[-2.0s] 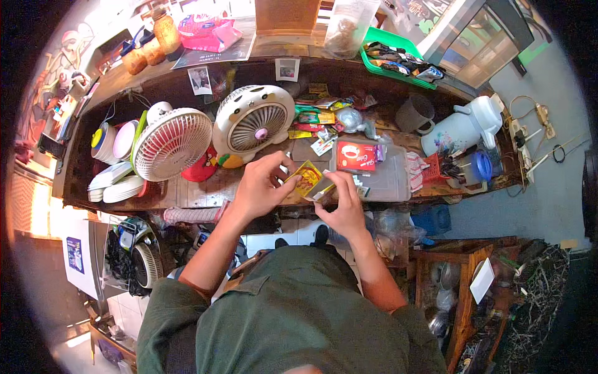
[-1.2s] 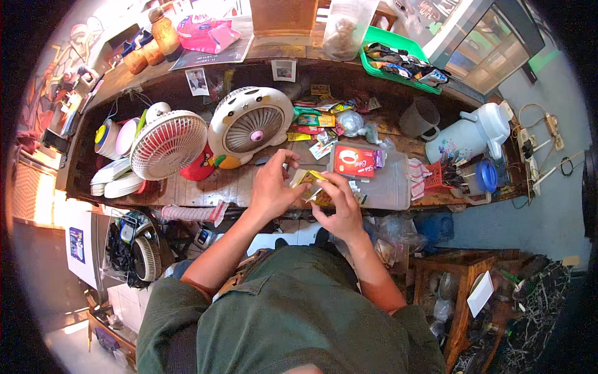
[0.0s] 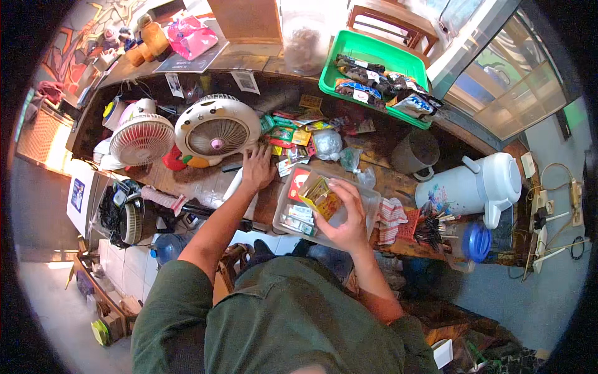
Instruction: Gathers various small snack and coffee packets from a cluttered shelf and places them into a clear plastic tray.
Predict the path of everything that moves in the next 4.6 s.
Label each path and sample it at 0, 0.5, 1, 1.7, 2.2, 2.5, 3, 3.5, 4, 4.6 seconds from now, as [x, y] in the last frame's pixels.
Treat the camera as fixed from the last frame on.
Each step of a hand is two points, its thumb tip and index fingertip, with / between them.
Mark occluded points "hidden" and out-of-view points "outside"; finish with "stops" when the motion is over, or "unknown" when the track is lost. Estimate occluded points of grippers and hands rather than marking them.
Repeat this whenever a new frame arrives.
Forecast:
small yellow cardboard box: [320, 196] [329, 199] [331, 203] [319, 191] [319, 192] [320, 193] [321, 188] [328, 177] [326, 183] [326, 185]
yellow sachet: [276, 150] [273, 152] [273, 157] [274, 152] [296, 181] [302, 182] [308, 177] hidden hidden hidden
yellow sachet: hidden hidden hidden hidden [274, 144] [274, 144] [274, 144] [274, 144] [273, 160] [250, 167]
left hand: [273, 166]/[270, 145] [274, 172]/[270, 159] [269, 172]/[268, 165] [265, 154]/[264, 143] [290, 183]/[300, 171] [291, 185]/[298, 174] [298, 181]/[308, 168] [279, 146]/[278, 140] [272, 179]/[269, 165] [251, 173]/[252, 170]
right hand: [319, 212]/[332, 184] [328, 214]/[340, 186] [329, 217]/[345, 189] [317, 206]/[329, 179] [314, 206]/[323, 183] [313, 206]/[320, 184] [319, 202]/[321, 178] [328, 193]/[339, 171] [326, 198]/[336, 174] [327, 201]/[334, 176]

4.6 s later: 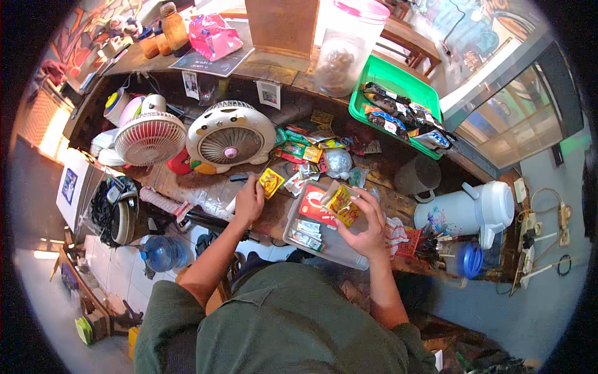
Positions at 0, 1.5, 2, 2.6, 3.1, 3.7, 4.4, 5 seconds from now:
small yellow cardboard box: [342, 205] [240, 230] [231, 229] [293, 224] [337, 219] [351, 210] stops
yellow sachet: [270, 181] [156, 216] [180, 214] hidden hidden hidden hidden hidden
left hand: [260, 185]/[260, 181] [213, 208]/[216, 201] [231, 218]/[226, 201] [282, 194]/[285, 173] [302, 176]/[301, 150] [286, 171]/[286, 154] [288, 163]/[287, 149] [292, 164]/[293, 150]
right hand: [341, 219]/[352, 197] [242, 242]/[235, 227] [232, 239]/[223, 223] [290, 238]/[305, 220] [332, 236]/[352, 213] [347, 227]/[365, 203] stops

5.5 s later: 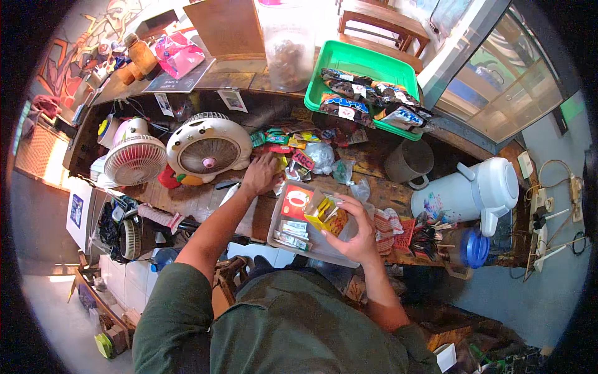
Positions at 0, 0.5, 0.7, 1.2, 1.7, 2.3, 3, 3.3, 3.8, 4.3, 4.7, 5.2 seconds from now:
small yellow cardboard box: [326, 210] [321, 214] [318, 214] [314, 213] [318, 212] [312, 204] [245, 216] [223, 225] [210, 238] [207, 236] [211, 239] [243, 228]
yellow sachet: [281, 163] [280, 165] [283, 164] [275, 162] [273, 160] [258, 166] [205, 207] [197, 218] [191, 224] [200, 225] hidden hidden
left hand: [280, 173]/[276, 159] [282, 177]/[278, 163] [282, 180]/[275, 166] [272, 175]/[265, 168] [275, 171]/[268, 160] [251, 166]/[255, 166] [199, 212]/[199, 205] [190, 223]/[186, 213] [187, 228]/[184, 217] [198, 231]/[189, 224] [201, 228]/[188, 203] [239, 222]/[236, 204]

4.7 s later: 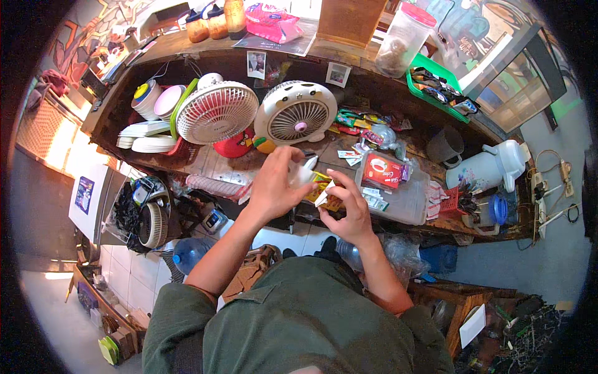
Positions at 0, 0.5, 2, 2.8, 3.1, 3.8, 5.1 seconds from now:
small yellow cardboard box: [324, 193] [352, 183] [413, 160] [416, 169] [413, 167] [375, 164] [335, 194]
yellow sachet: hidden hidden hidden hidden [381, 125] [339, 140] [318, 184]
left hand: [312, 183]/[300, 157] [350, 177]/[338, 164] [375, 113]/[376, 104] [368, 109]/[373, 99] [372, 128]/[377, 123] [332, 148]/[332, 136] [306, 188]/[321, 175]
right hand: [323, 208]/[330, 189] [351, 200]/[364, 179] [409, 173]/[424, 157] [412, 183]/[427, 167] [409, 181]/[424, 165] [373, 180]/[385, 159] [332, 209]/[335, 191]

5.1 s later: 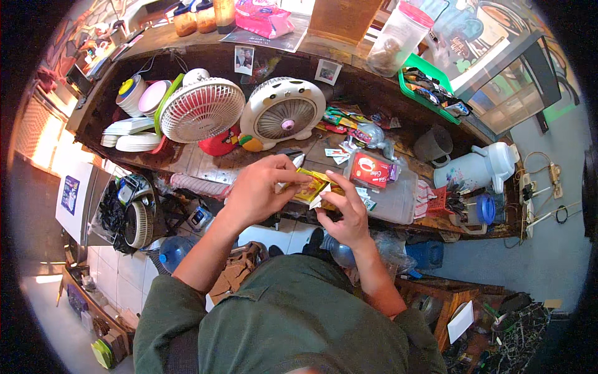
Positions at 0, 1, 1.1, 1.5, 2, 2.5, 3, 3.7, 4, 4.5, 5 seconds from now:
small yellow cardboard box: [323, 195] [324, 204] [326, 203] [366, 183] [407, 177] [415, 181] [415, 180] [370, 167] [346, 185] [341, 200] [321, 197]
yellow sachet: [306, 185] [319, 194] [319, 192] hidden hidden hidden hidden hidden hidden hidden hidden
yellow sachet: hidden hidden hidden hidden hidden hidden hidden [330, 158] [304, 173] [315, 185] [302, 187]
left hand: [294, 190]/[309, 177] [315, 200]/[315, 184] [318, 198]/[317, 182] [354, 160]/[350, 153] [356, 109]/[358, 100] [351, 104]/[357, 94] [346, 111]/[348, 100] [329, 160]/[325, 156] [303, 176]/[299, 172] [311, 185]/[306, 180] [300, 189]/[299, 181]
right hand: [320, 210]/[323, 193] [322, 221]/[330, 202] [322, 220]/[330, 202] [363, 201]/[380, 180] [404, 194]/[422, 176] [411, 194]/[424, 179] [410, 193]/[425, 178] [370, 184]/[384, 164] [344, 200]/[355, 179] [333, 211]/[343, 192] [326, 213]/[330, 198]

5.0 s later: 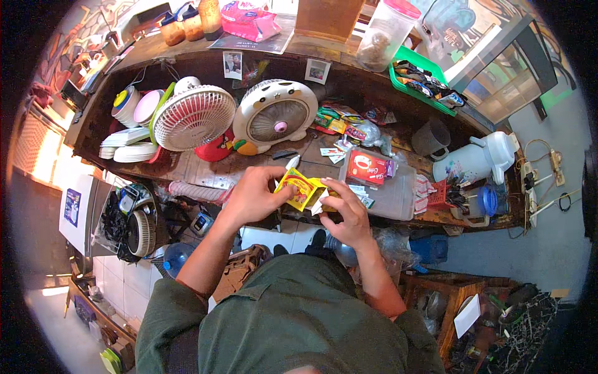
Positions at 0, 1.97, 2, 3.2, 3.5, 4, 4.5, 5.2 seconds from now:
small yellow cardboard box: [316, 197] [383, 210] [386, 208] [390, 188] [386, 184] [381, 175] [388, 182] [398, 203]
yellow sachet: hidden hidden hidden hidden hidden hidden [323, 135] [324, 153]
left hand: [294, 191]/[293, 182] [381, 199]/[373, 197] [379, 197]/[372, 197] [317, 140]/[313, 137] [328, 138]/[317, 127] [320, 141]/[319, 132] [322, 144]/[321, 133] [321, 149]/[318, 143]
right hand: [323, 213]/[325, 198] [384, 225]/[399, 207] [388, 224]/[403, 206] [389, 204]/[405, 183] [384, 201]/[400, 180] [381, 191]/[396, 172] [388, 200]/[405, 181] [395, 217]/[411, 198]

